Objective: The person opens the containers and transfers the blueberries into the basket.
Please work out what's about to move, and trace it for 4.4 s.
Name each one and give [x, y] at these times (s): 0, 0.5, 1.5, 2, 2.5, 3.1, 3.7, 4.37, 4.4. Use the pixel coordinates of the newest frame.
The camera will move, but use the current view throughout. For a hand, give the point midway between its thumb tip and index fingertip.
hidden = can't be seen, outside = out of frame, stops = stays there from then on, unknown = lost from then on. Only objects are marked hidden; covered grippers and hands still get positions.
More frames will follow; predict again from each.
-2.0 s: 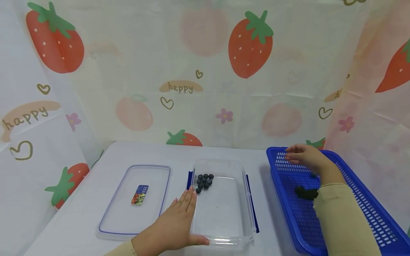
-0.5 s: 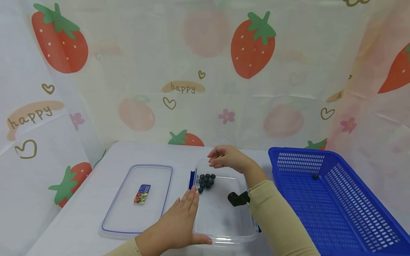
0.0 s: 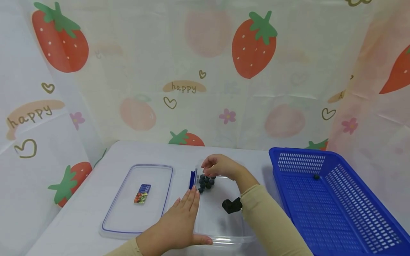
blueberry: [201, 191] [201, 191] [200, 189] [198, 183] [209, 162] [245, 142] [280, 147] [285, 162] [285, 163]
right hand: [201, 168] [200, 180] [200, 187] [198, 179] [206, 161] [240, 143] [273, 146] [277, 160] [277, 161]

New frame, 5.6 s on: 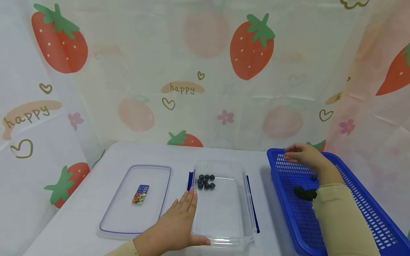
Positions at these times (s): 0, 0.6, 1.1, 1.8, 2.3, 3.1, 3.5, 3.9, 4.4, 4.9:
blueberry: [201, 186] [201, 186] [201, 186] [201, 186] [201, 186] [199, 187] [198, 182] [199, 177] [203, 166] [215, 154]
right hand: [277, 151] [255, 144] [230, 147] [204, 161] [200, 173] [200, 183] [198, 181] [197, 174] [201, 165] [212, 153]

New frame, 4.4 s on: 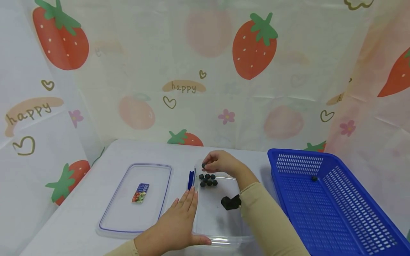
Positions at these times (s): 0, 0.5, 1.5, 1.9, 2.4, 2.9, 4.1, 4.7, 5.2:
blueberry: [204, 165] [216, 153] [273, 153] [288, 168] [289, 183] [300, 193] stops
right hand: [202, 164] [212, 152] [265, 151] [279, 166] [281, 179] [284, 172] [245, 150] [217, 156] [205, 163]

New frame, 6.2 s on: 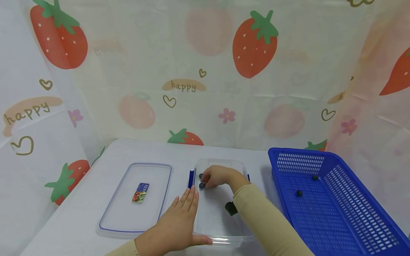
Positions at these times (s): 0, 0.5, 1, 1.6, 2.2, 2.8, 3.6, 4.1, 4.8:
blueberry: [202, 186] [200, 185] [198, 184] [200, 175] [225, 152] [259, 147] [299, 161] [303, 183] hidden
right hand: [202, 181] [200, 182] [197, 180] [198, 172] [220, 152] [251, 147] [290, 160] [294, 180] [294, 187]

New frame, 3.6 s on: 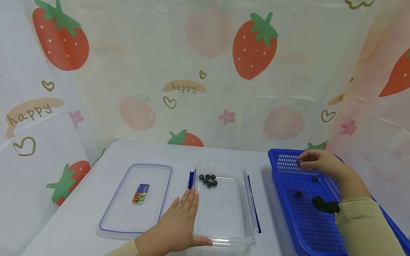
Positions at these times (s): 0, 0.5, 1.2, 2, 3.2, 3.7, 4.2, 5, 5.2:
blueberry: [299, 162] [303, 184] hidden hidden hidden hidden hidden hidden hidden
right hand: [290, 161] [294, 181] [294, 188] [285, 162] [226, 153] [209, 159] [206, 165] [207, 178] [207, 180]

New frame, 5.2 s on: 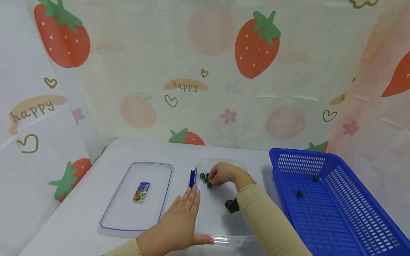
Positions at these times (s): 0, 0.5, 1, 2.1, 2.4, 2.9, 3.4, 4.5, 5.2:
blueberry: [209, 185] [208, 189] [208, 190] [230, 159] [247, 152] [280, 153] [303, 162] [325, 186] [308, 192]
right hand: [208, 179] [207, 185] [206, 186] [227, 157] [242, 151] [271, 150] [293, 160] [314, 182] [316, 182]

